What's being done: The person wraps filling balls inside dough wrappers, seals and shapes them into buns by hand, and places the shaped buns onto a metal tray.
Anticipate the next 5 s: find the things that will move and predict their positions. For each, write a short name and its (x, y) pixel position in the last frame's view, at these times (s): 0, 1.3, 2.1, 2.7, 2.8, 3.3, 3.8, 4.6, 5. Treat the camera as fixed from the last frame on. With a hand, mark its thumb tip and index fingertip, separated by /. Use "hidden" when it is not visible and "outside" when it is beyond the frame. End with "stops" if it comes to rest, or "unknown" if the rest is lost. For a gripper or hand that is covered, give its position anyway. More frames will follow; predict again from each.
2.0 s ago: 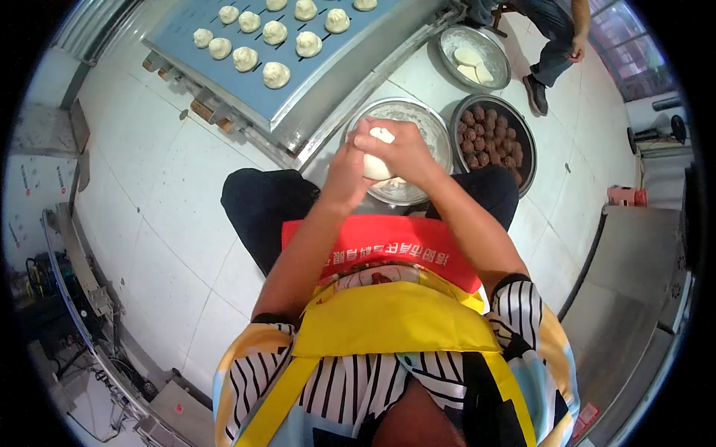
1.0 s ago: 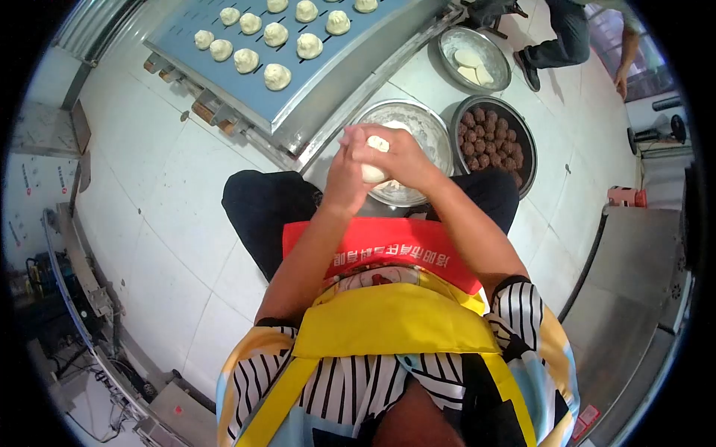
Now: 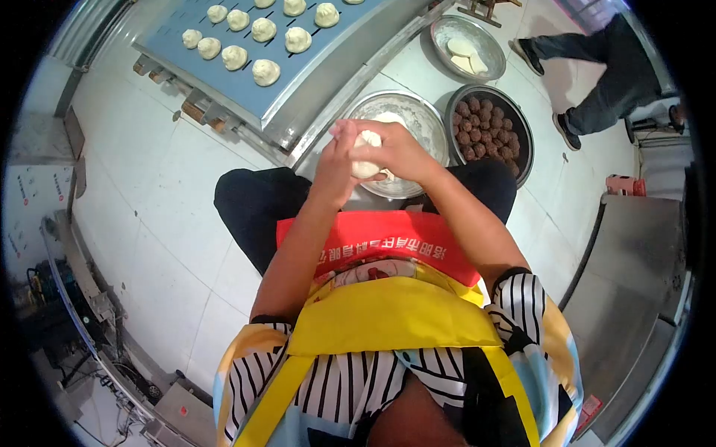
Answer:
white filled dough bun: (366, 155) (365, 144) (367, 144) (382, 133) (378, 136) (386, 129) (377, 128) (370, 139) (368, 148)
left hand: (343, 122)/(366, 123) (349, 124)/(372, 118) (338, 124)/(375, 123) (341, 112)/(392, 123) (337, 112)/(385, 115) (351, 100)/(393, 113) (344, 102)/(390, 115) (335, 110)/(381, 115) (336, 112)/(382, 120)
right hand: (349, 147)/(343, 133) (374, 128)/(383, 123) (396, 124)/(390, 102) (364, 165)/(377, 115) (361, 167)/(375, 116) (369, 146)/(373, 111) (361, 147)/(365, 107) (354, 154)/(364, 118) (354, 165)/(358, 123)

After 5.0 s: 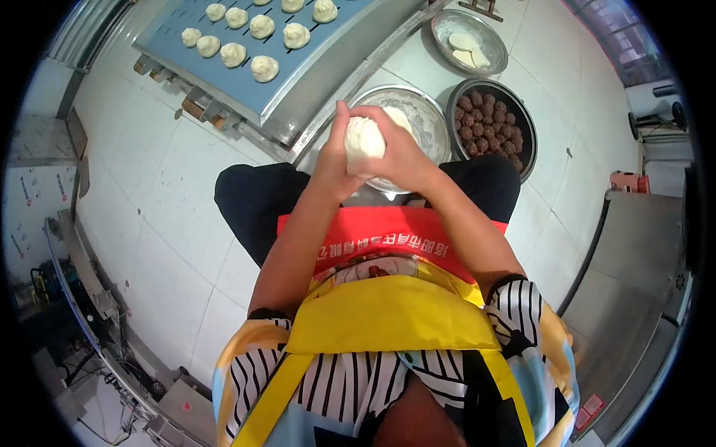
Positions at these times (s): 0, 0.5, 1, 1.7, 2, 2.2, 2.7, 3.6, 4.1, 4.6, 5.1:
white filled dough bun: (365, 142) (362, 145) (354, 148) (346, 147) (323, 160) (302, 147) outside outside outside outside outside
left hand: (332, 106)/(379, 113) (332, 109)/(376, 116) (324, 114)/(368, 119) (302, 128)/(353, 119) (276, 125)/(329, 118) (264, 115)/(306, 110) (183, 73)/(181, 77) (189, 89)/(189, 93) stops
right hand: (351, 159)/(354, 117) (348, 160)/(352, 121) (343, 171)/(343, 121) (329, 171)/(333, 115) (334, 183)/(305, 136) (313, 163)/(292, 129) (264, 1)/outside outside outside outside (207, 22)/(210, 10)

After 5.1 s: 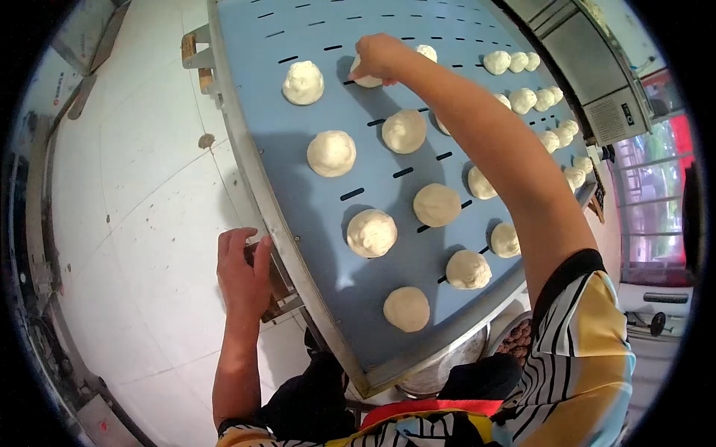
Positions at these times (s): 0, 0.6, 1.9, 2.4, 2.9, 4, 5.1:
round white dough wrapper: hidden hidden (499, 441) (434, 340) (427, 333) (522, 388) (503, 369)
left hand: (262, 238)/(255, 234) (264, 239)/(252, 234) outside (480, 392)/(487, 374) (459, 396)/(466, 377) (533, 399)/(535, 384) (505, 356)/(506, 356)
right hand: (348, 77)/(362, 52) (329, 415)/(283, 282) outside (428, 365)/(429, 354) (411, 349)/(409, 343) (532, 400)/(532, 385) (478, 375)/(484, 372)

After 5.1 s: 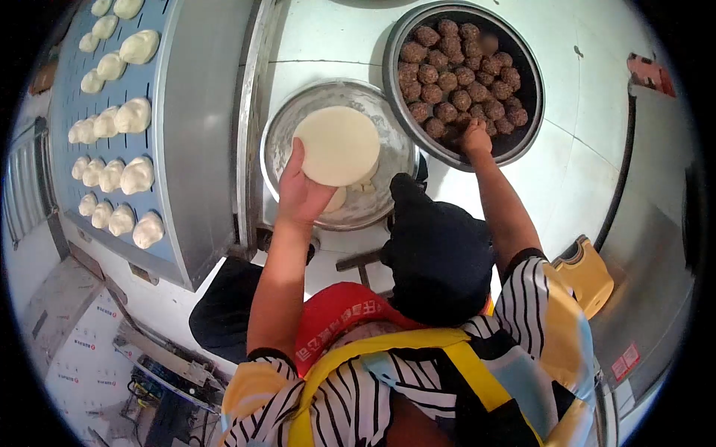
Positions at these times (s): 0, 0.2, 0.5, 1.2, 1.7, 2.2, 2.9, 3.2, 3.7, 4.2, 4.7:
round white dough wrapper: (337, 145) (335, 150) (336, 163) (254, 298) (278, 312) (276, 310) (273, 312) (267, 299) (248, 290) (265, 299) (268, 295)
brown filling ball: (467, 126) (467, 127) (384, 145) (235, 313) (261, 332) (260, 324) (265, 323) (260, 306) (243, 299) (256, 306) (266, 307)
left hand: (291, 140)/(326, 125) (286, 145)/(325, 127) (272, 160)/(326, 134) (238, 327)/(225, 290) (259, 347)/(251, 307) (255, 335)/(244, 298) (262, 331)/(252, 300) (256, 315)/(243, 284) (240, 311)/(226, 279) (248, 312)/(241, 284) (256, 308)/(247, 275)
right hand: (464, 134)/(473, 124) (462, 132)/(475, 120) (376, 171)/(379, 130) (248, 330)/(229, 305) (256, 316)/(261, 309) (253, 320)/(259, 313) (260, 330)/(258, 326) (259, 320)/(257, 316) (250, 308)/(250, 298) (258, 315)/(256, 308) (264, 317)/(259, 312)

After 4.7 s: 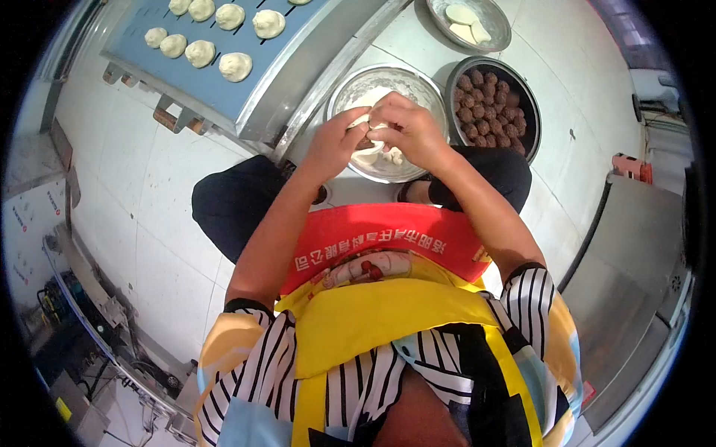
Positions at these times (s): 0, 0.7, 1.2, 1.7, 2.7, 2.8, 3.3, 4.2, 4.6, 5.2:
round white dough wrapper: (365, 134) (362, 124) (360, 124) (368, 121) (360, 122) (361, 124) (358, 122) (353, 115) (357, 130) (367, 139)
brown filling ball: (362, 139) (359, 120) (354, 121) (366, 115) hidden hidden (357, 115) hidden hidden hidden
left hand: (366, 125)/(364, 106) (361, 119)/(357, 100) (360, 116)/(357, 104) (361, 115)/(361, 103) (358, 114)/(362, 100) (358, 115)/(361, 100) (326, 95)/(354, 94) (316, 85)/(354, 86) (331, 92)/(357, 101) (354, 94)/(380, 110)
right hand: (373, 132)/(375, 124) (378, 129)/(383, 114) (373, 127)/(377, 118) (373, 119)/(381, 112) (371, 127)/(373, 115) (369, 128)/(371, 117) (371, 122)/(371, 114) (363, 118)/(364, 107) (354, 139)/(353, 118) (346, 153)/(355, 107)

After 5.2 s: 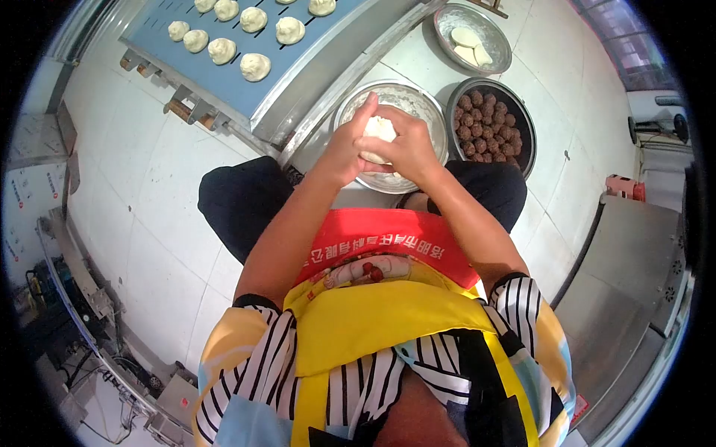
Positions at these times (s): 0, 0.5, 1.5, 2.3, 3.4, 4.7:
left hand: (370, 95)/(390, 114) (357, 91)/(393, 99) (355, 92)/(389, 106) (356, 94)/(388, 102) (353, 101)/(380, 109) (356, 106)/(379, 114)
right hand: (359, 147)/(369, 109) (366, 125)/(372, 105) (360, 146)/(363, 113) (357, 124)/(368, 114) (356, 131)/(356, 115) (357, 143)/(347, 114)

